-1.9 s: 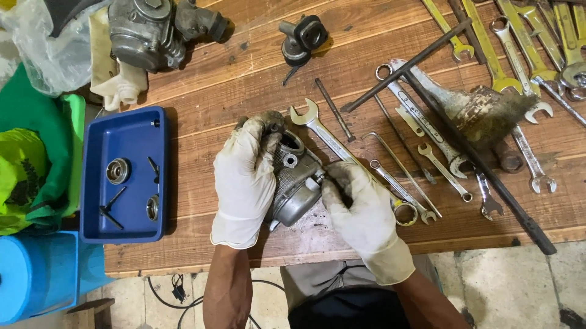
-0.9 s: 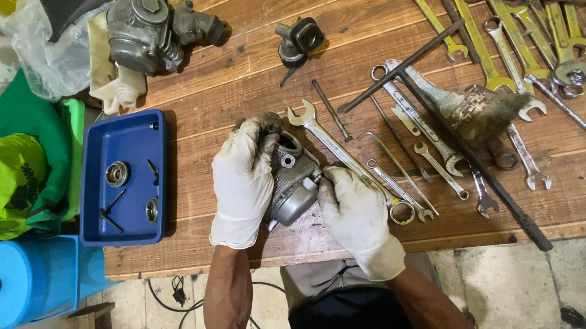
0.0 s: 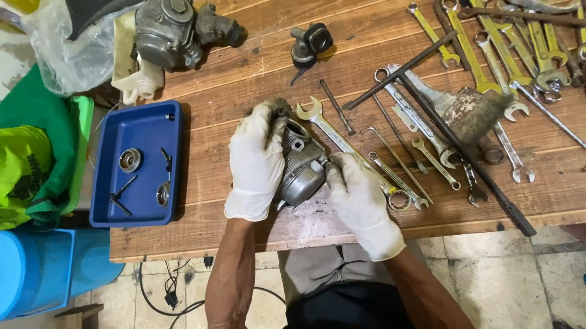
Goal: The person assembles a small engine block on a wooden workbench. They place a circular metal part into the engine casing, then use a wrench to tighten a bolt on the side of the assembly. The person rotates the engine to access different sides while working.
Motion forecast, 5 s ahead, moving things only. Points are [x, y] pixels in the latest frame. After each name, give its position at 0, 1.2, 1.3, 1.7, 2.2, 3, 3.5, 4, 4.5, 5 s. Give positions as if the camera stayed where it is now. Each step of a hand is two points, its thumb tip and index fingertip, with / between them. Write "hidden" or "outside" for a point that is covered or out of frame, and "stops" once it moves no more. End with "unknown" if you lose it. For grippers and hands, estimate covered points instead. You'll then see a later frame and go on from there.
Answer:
gray metal engine cylinder head: [291, 160] [278, 165] stops
left hand: [284, 116]/[283, 105] [255, 200]/[232, 173] [256, 201]/[231, 173] [256, 202]/[239, 177] [257, 204]/[241, 179] stops
right hand: [332, 176]/[328, 167] [290, 226]/[291, 218] [288, 227]/[291, 216] [284, 222]/[286, 213] [276, 228]/[287, 216] [276, 226]/[290, 212] [290, 222]/[284, 221] [282, 223]/[288, 215] [279, 223]/[287, 214] [282, 223]/[278, 219]

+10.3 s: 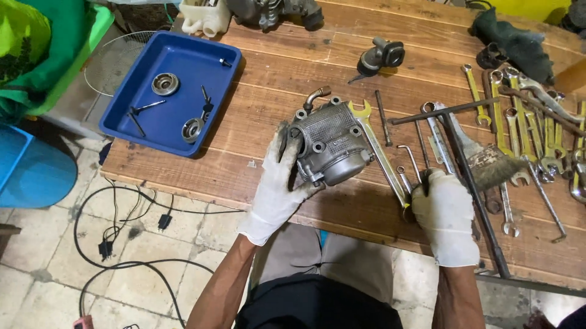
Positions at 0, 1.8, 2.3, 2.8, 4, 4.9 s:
long L-shaped hex key: [418, 175] [351, 224] [396, 219] [397, 203] [402, 198] [410, 193]
left hand: [324, 188]/[300, 139] [337, 213]/[345, 206] [391, 194]/[397, 193] [384, 188]/[381, 182] [393, 177]/[396, 170] [394, 180]/[393, 172]

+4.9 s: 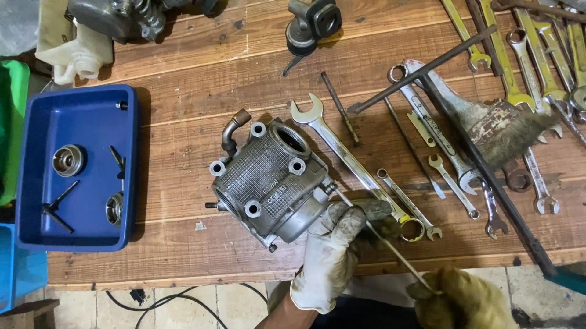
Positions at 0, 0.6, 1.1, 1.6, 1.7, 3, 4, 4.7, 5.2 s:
left hand: [361, 218]/[360, 198] [369, 216]/[381, 206] [366, 219]/[369, 203] [368, 220]/[372, 207] [368, 220]/[368, 204] [368, 225]/[376, 217] [369, 224]/[372, 216] [366, 224]/[377, 219] [368, 224]/[369, 214]
right hand: [430, 282]/[426, 288] [438, 278]/[437, 282] [415, 315]/[425, 260] [444, 267]/[427, 283] [439, 293]/[449, 255] [438, 269]/[428, 277] [413, 309]/[428, 259] [423, 295]/[448, 254] [430, 270]/[439, 280]

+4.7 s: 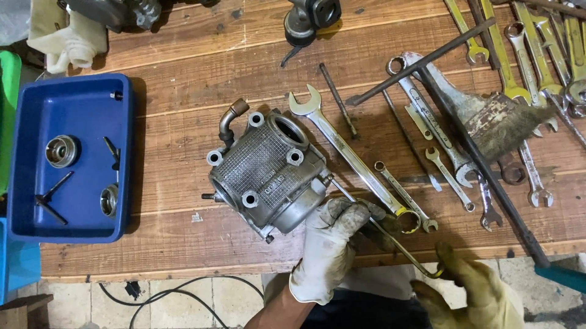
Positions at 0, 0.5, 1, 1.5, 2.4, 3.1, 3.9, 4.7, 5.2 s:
long L-shaped hex key: [381, 228] [381, 224] [378, 224] [375, 222] [379, 208] [369, 260] [340, 280] [338, 274] [334, 279]
small socket-head bolt: [268, 239] [268, 239] [268, 239] [268, 239] [268, 239] [268, 239] [280, 244] [276, 245] [275, 246]
left hand: [367, 211]/[377, 207] [368, 212]/[369, 202] [366, 210]/[366, 200] [360, 258]/[370, 237] [263, 205]/[238, 161] [297, 274]/[309, 250] [294, 255]/[308, 236] [292, 252]/[303, 235] [292, 258]/[311, 233]
right hand: [420, 283]/[446, 243] [428, 259]/[436, 269] [426, 278]/[425, 256] [422, 272]/[413, 257] [430, 258]/[432, 246] [427, 312]/[411, 296] [386, 306]/[382, 289] [397, 306]/[388, 288] [389, 316]/[374, 298]

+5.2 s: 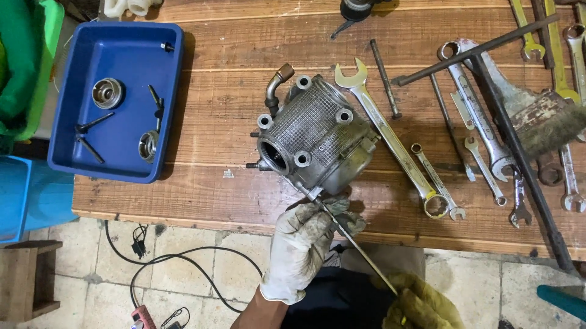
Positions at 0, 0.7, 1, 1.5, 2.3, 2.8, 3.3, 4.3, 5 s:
left hand: [327, 218]/[345, 200] [361, 241]/[369, 227] [361, 242]/[367, 226] [362, 240]/[368, 227] [361, 238]/[365, 227] [358, 236]/[344, 234] [367, 246]/[371, 231] [368, 242]/[364, 238] [375, 244]/[377, 242]
right hand: [406, 294]/[392, 276] [404, 317]/[409, 268] [414, 304]/[404, 279] [407, 299]/[421, 264] [406, 313]/[408, 280] [408, 306]/[411, 287] [418, 294]/[406, 280] [414, 300]/[405, 290] [437, 310]/[434, 283]

